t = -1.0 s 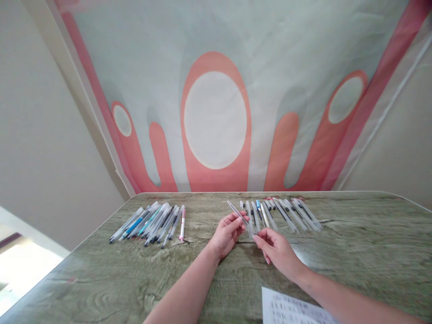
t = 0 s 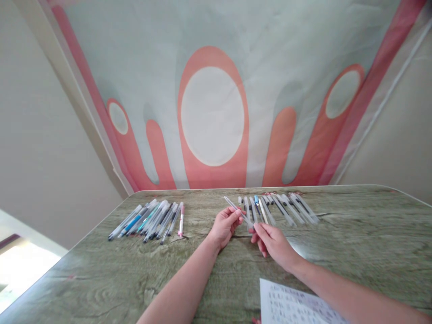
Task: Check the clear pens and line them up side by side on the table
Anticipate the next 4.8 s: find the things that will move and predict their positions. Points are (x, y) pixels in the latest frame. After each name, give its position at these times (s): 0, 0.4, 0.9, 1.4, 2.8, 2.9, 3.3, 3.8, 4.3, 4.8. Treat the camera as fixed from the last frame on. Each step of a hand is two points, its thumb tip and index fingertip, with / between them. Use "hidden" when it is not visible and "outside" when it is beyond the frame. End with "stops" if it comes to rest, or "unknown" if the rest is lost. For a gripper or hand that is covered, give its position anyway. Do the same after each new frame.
clear pen barrel: (238, 212) (235, 210) (205, 200) (232, 213) (237, 220) stops
thin black pen refill: hidden (248, 225) (236, 216) (247, 209) (247, 208) (247, 208) (239, 208) (231, 218) (234, 217) (234, 215)
left hand: (240, 213)/(240, 212) (237, 211)/(235, 215) (206, 198)/(208, 203) (235, 213)/(232, 208) (239, 214)/(239, 210) (239, 206)/(241, 211) (234, 199)/(238, 202) (235, 206)/(234, 204) stops

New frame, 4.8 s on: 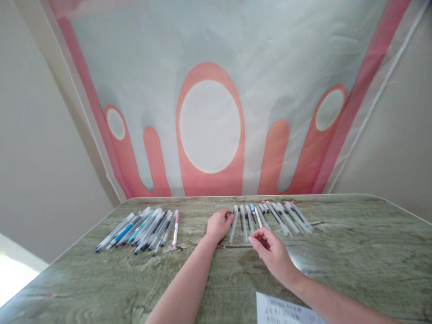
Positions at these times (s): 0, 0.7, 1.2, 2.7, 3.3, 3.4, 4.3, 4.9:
clear pen: (168, 229) (168, 229) (168, 229) hidden (174, 213) (186, 214) (252, 229) (262, 248)
clear pen cap: hidden hidden hidden hidden (176, 203) (190, 196) hidden hidden
left hand: (233, 218)/(232, 215) (230, 220)/(232, 213) (231, 218)/(231, 214) (177, 221)/(174, 220) (177, 213)/(174, 213) (189, 205)/(189, 204) (244, 211)/(253, 217) (252, 217)/(263, 224)
right hand: (252, 240)/(254, 242) (235, 210)/(234, 211) (235, 208)/(235, 210) (234, 282)/(232, 289) (234, 280)/(233, 287) (234, 277)/(233, 283) (253, 232)/(246, 236) (257, 227)/(254, 233)

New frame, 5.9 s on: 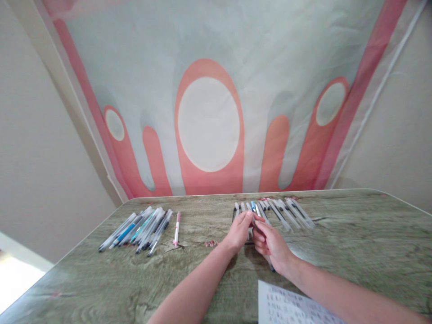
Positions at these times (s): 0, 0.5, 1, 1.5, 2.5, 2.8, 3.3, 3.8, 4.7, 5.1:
clear pen: (263, 244) (262, 245) (262, 244) (262, 243) (264, 245) (266, 246) (265, 248) (263, 261) stops
clear pen cap: hidden hidden hidden hidden (259, 215) (252, 212) (240, 208) (231, 205) stops
left hand: (251, 212)/(261, 221) (252, 212)/(262, 220) (252, 212)/(261, 221) (250, 212)/(260, 220) (254, 212)/(266, 215) (256, 213)/(267, 217) (254, 216)/(265, 223) (225, 199)/(234, 202) (229, 202)/(228, 201) (227, 200)/(229, 202)
right hand: (255, 221)/(254, 225) (255, 221)/(255, 229) (254, 221)/(253, 227) (253, 220)/(251, 225) (259, 220)/(256, 226) (259, 219)/(256, 226) (256, 224)/(251, 221) (252, 231)/(247, 235) (246, 238)/(244, 240) (246, 238)/(244, 240)

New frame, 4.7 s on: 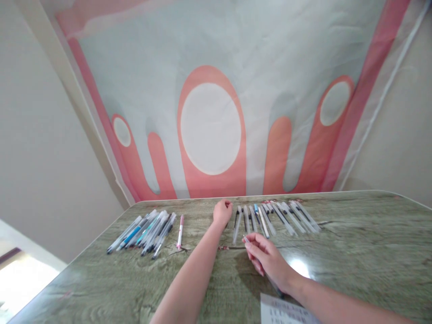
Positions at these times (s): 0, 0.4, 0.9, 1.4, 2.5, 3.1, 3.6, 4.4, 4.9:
left hand: (231, 205)/(231, 204) (230, 204)/(231, 206) (231, 209)/(233, 206) (230, 208)/(231, 205) (235, 253)/(230, 246) (243, 234)/(246, 233) (246, 234)/(247, 234) (233, 207)/(233, 208) (233, 210)/(234, 210)

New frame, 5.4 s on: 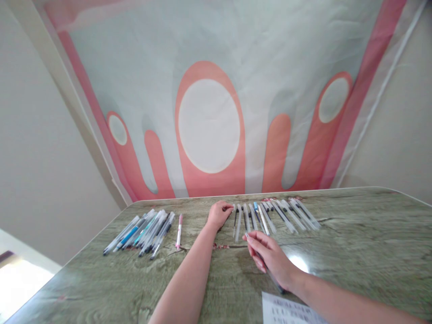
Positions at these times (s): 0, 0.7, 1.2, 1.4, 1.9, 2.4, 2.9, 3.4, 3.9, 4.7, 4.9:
clear pen: (264, 263) (264, 263) (264, 263) (264, 262) (267, 260) (254, 249) (231, 235) stops
left hand: (232, 209)/(234, 208) (232, 210)/(234, 208) (231, 204)/(232, 207) (230, 199)/(231, 200) (234, 215)/(233, 213) (251, 246)/(259, 247) (236, 241)/(236, 237) (238, 243)/(238, 241) (237, 241)/(237, 242) stops
right hand: (249, 238)/(245, 241) (249, 238)/(245, 240) (251, 238)/(245, 239) (251, 239)/(245, 238) (253, 235)/(248, 234) (251, 221)/(245, 220) (254, 243)/(249, 249) (254, 250)/(256, 266) (252, 254)/(255, 261) (252, 253)/(252, 255) (252, 251)/(253, 259)

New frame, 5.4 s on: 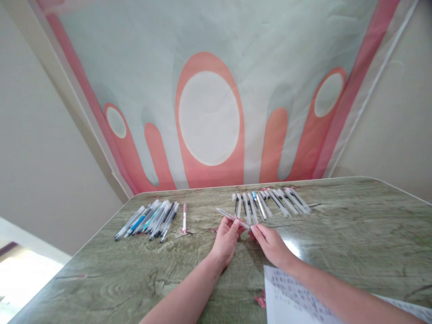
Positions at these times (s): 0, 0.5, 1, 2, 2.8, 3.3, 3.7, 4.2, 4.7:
clear pen: (233, 218) (233, 218) (233, 217) (231, 218) (223, 214) (207, 206) (230, 207) stops
thin black pen refill: hidden hidden hidden hidden (243, 226) (240, 213) (246, 207) (249, 209) (240, 199)
left hand: (239, 221)/(238, 220) (239, 221)/(237, 220) (238, 221)/(238, 221) (236, 219)/(235, 221) (228, 217)/(228, 219) (211, 209)/(213, 210) (229, 212)/(230, 208) (230, 208)/(228, 207) (226, 208)/(228, 210)
right hand: (253, 228)/(253, 238) (252, 229)/(252, 236) (253, 229)/(253, 235) (254, 231)/(249, 230) (252, 232)/(250, 237) (257, 228)/(254, 232) (261, 221)/(257, 225) (262, 222)/(258, 225) (257, 212)/(256, 216)

